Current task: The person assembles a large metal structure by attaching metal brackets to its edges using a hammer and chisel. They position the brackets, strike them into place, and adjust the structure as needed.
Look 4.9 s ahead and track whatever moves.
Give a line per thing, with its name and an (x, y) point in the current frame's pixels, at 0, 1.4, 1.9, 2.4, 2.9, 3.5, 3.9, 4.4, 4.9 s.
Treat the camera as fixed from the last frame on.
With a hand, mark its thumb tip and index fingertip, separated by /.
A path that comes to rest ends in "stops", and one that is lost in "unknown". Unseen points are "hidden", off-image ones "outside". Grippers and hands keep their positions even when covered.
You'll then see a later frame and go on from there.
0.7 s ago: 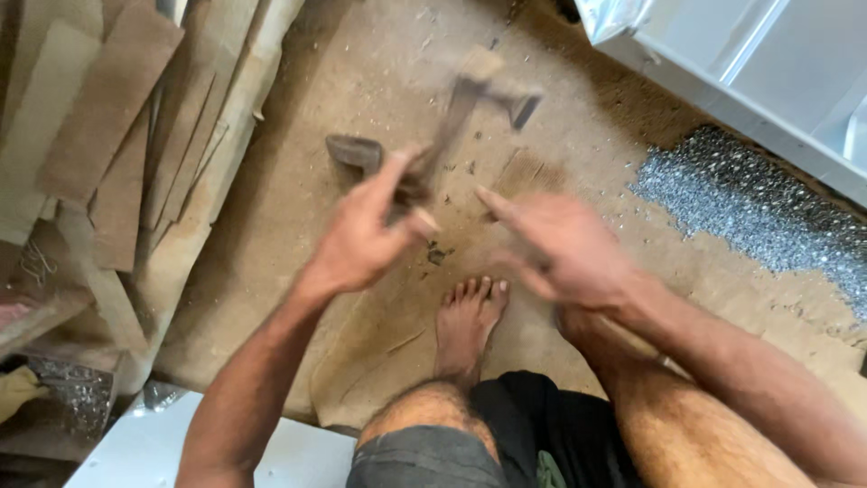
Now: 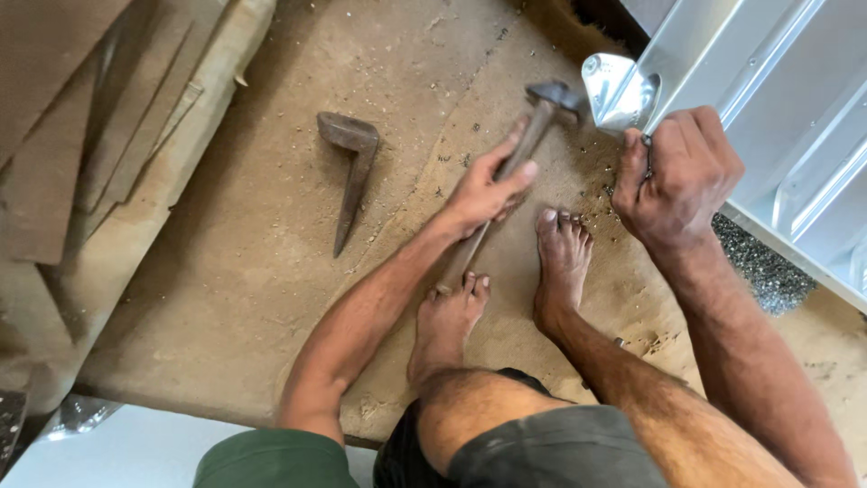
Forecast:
wooden-handled hammer: (512, 168) hidden (534, 70) (552, 54) (558, 180) (534, 172) (593, 170) (554, 186) (553, 166)
large ribbed sheet-metal tray: (779, 122) (848, 128) (824, 113) (840, 108) (840, 110) (837, 122) outside outside outside
right hand: (640, 128)/(656, 166) (711, 22)/(713, 30) (695, 38)/(701, 51) (704, 26)/(707, 27) (655, 68)/(670, 100) (657, 66)/(669, 95) (636, 63)/(654, 69) (682, 254)/(694, 249) (506, 150)/(529, 159)

